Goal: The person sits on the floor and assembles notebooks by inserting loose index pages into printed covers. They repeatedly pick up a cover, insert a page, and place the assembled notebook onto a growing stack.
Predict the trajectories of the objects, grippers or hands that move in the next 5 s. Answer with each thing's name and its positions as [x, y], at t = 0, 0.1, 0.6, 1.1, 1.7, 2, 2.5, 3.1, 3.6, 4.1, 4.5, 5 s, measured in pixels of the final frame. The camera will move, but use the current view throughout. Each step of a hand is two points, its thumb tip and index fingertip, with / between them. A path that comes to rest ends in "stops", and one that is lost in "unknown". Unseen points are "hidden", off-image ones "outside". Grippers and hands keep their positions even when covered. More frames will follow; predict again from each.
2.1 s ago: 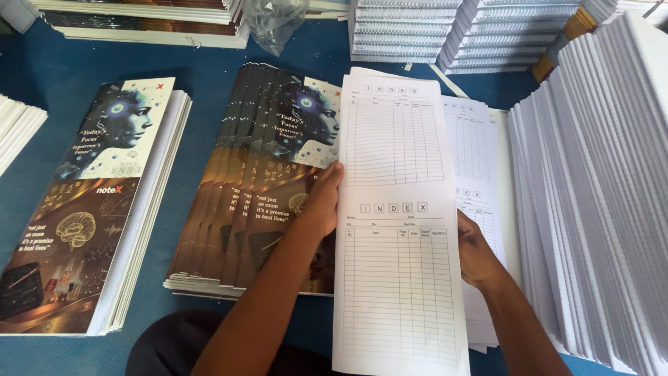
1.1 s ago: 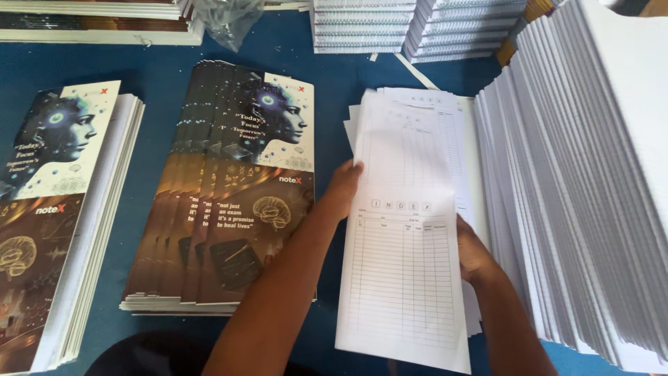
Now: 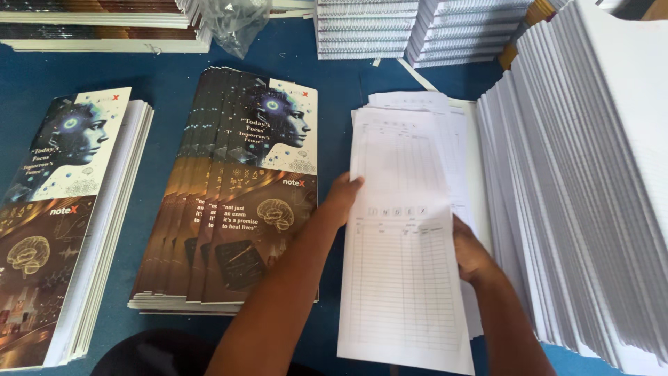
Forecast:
folded index sheet with ruled pages inside: [403, 225] [393, 228] [392, 225] [392, 227] [391, 227] [391, 227] [387, 228] [381, 229] [386, 228] [394, 226] [395, 223] [402, 225]
left hand: [362, 176]/[364, 174] [357, 183]/[357, 181] [342, 180]/[352, 181] [343, 178]/[351, 181] [341, 178]/[349, 181] [342, 178]/[349, 180] [352, 183]/[353, 187] [352, 184]/[352, 186] [352, 183]/[354, 185] [350, 193]/[353, 196] [354, 253]/[355, 252] [360, 260]/[356, 256]
right hand: [423, 220]/[429, 213] [412, 224]/[418, 221] [415, 222]/[419, 206] [409, 230]/[420, 210] [412, 228]/[421, 213] [412, 236]/[419, 214] [407, 236]/[420, 219] [401, 231]/[434, 234] [417, 226]/[423, 239] [422, 215]/[420, 210] [425, 218]/[426, 218] [423, 227]/[431, 216]

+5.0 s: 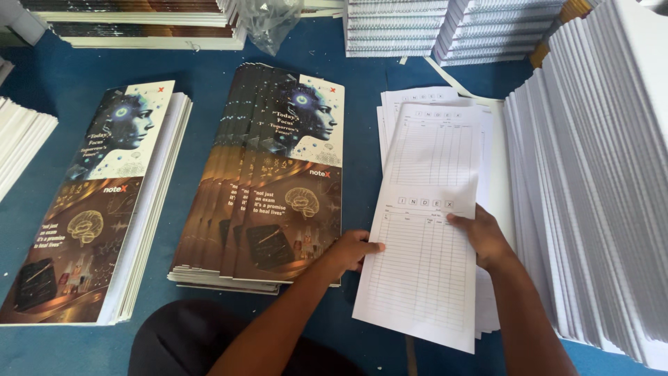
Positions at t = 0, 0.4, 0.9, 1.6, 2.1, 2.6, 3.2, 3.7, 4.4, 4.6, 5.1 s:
folded index sheet with ruled pages inside: [427, 215] [431, 220] [434, 224] [436, 230] [432, 219] [387, 196] [393, 166] [389, 153] hidden hidden hidden
printed noteX notebook cover: [297, 168] [297, 168] [297, 169] [303, 163] [312, 167] [312, 162] [336, 178] [335, 172] [370, 186] [391, 189] [427, 217]
left hand: [384, 246]/[380, 244] [345, 258]/[336, 222] [333, 288]/[334, 255] [343, 252]/[333, 253] [331, 229]/[322, 235] [326, 231]/[325, 236] [295, 176]/[282, 158] [275, 171]/[271, 163] [300, 173]/[305, 158] [323, 170]/[326, 155] [376, 194]/[372, 180]
right hand: [449, 217]/[456, 208] [451, 226]/[460, 213] [456, 228]/[462, 212] [459, 234]/[465, 215] [457, 222]/[465, 201] [401, 195]/[406, 175] [386, 183]/[392, 167] [381, 176]/[385, 158] [386, 181]/[384, 168] [407, 180]/[406, 162] [454, 207]/[446, 213]

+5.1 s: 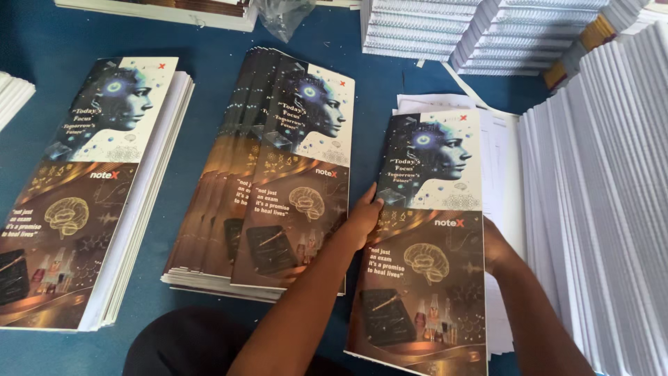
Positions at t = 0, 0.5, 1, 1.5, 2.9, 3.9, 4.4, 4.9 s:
left hand: [382, 198]/[377, 184] [375, 200]/[372, 185] [379, 198]/[375, 182] [378, 197]/[375, 180] [381, 197]/[374, 181] [382, 197]/[377, 181] [385, 198]/[387, 199] [377, 122]/[361, 114]
right hand: [459, 218]/[450, 223] [448, 236]/[454, 209] [450, 251]/[455, 224] [450, 255]/[455, 225] [447, 256]/[449, 231] [451, 234]/[464, 230] [456, 229]/[454, 227] [463, 232]/[457, 224]

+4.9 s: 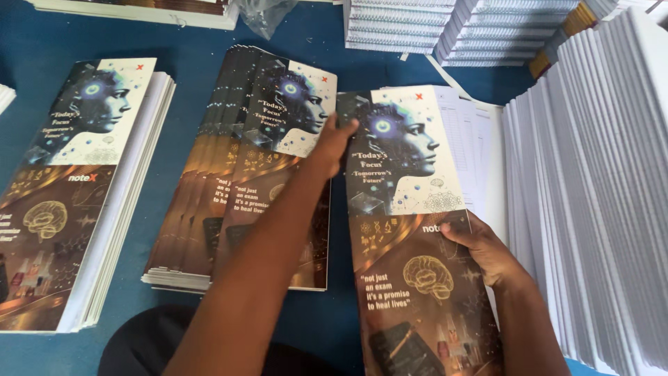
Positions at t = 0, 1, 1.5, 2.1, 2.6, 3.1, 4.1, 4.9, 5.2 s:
printed noteX notebook cover: [409, 221] [391, 225] [394, 219] [370, 192] [233, 143] [81, 168] [101, 189] [108, 188] [101, 186]
left hand: [357, 119]/[343, 112] [324, 97]/[316, 84] [329, 94]/[318, 96] [315, 196]/[321, 185] [159, 155]/[167, 141] outside/[5, 168] [33, 202]/[30, 192] [45, 201]/[13, 176] [31, 198]/[10, 171]
right hand: [442, 224]/[437, 217] [429, 229]/[421, 216] [426, 227]/[422, 212] [398, 191]/[397, 182] [257, 145]/[254, 140] [122, 199]/[126, 171] [128, 217]/[130, 189] [131, 219]/[142, 195] [139, 203]/[166, 174]

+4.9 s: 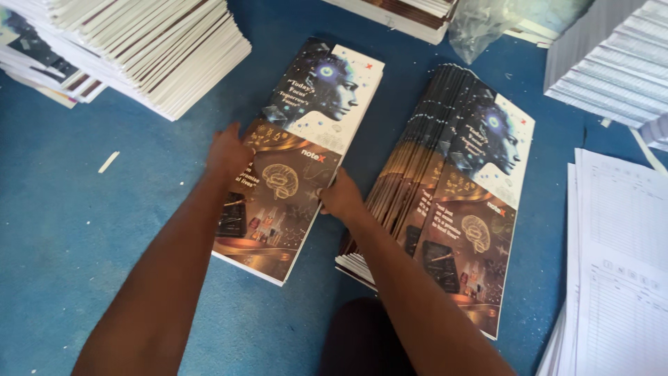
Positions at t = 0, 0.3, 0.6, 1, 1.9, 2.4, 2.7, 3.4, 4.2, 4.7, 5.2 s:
printed noteX notebook cover: [294, 151] [295, 149] [288, 135] stops
folded white index sheet: [628, 269] [628, 269] [628, 269] [628, 269] [628, 269] [615, 273] [635, 286] [593, 261] [559, 252] [555, 255] [566, 262]
left hand: [254, 147]/[239, 118] [257, 144]/[251, 116] [365, 148]/[366, 126] [495, 198]/[484, 200] outside/[574, 362] outside/[565, 363] [590, 354]/[573, 332] [524, 267]/[518, 255] [485, 247]/[475, 218] [464, 243]/[462, 211] [553, 255]/[553, 231]
right hand: [318, 189]/[328, 170] [347, 183]/[364, 161] [462, 204]/[465, 180] [561, 282]/[565, 259] [591, 375]/outside outside [604, 367]/[626, 342] [575, 354]/[573, 328] [562, 350]/[581, 332] [575, 354]/[592, 336] outside

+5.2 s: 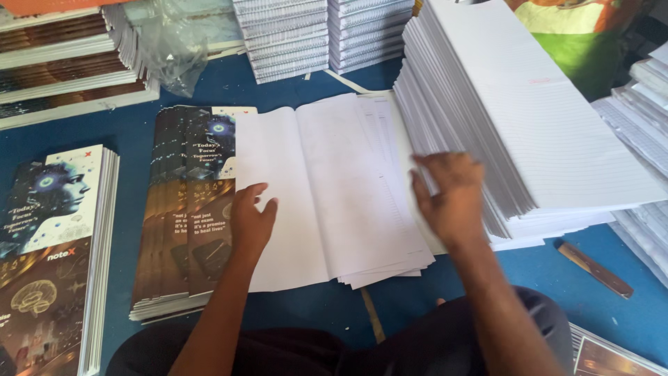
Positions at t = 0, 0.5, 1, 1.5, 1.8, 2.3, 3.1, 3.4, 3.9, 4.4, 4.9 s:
folded white index sheet: [313, 193] [313, 193] [313, 193] [313, 193] [313, 193] [313, 193] [313, 193] [310, 189] [308, 190] [293, 187] [324, 185]
folded bundle of ruled pages: [522, 99] [522, 99] [523, 97] [511, 101] [501, 110] [470, 125] [404, 135] [373, 155] [358, 172] [345, 178] [356, 186]
left hand: [276, 201]/[265, 186] [376, 188]/[372, 174] [458, 164]/[456, 174] [461, 136]/[473, 141] [473, 162]/[472, 148] [424, 176]/[426, 156] [347, 212]/[352, 207] [273, 224]/[236, 212] [244, 236]/[224, 218] [269, 208]/[274, 183] [325, 219]/[334, 195]
right hand: [415, 177]/[416, 159] [503, 169]/[517, 148] [485, 152]/[502, 139] [467, 132]/[471, 128] [509, 126]/[549, 142] [490, 125]/[527, 149] [426, 125]/[427, 107] [387, 144]/[386, 127] [372, 167]/[374, 153] [361, 173]/[364, 160] [352, 185]/[354, 176]

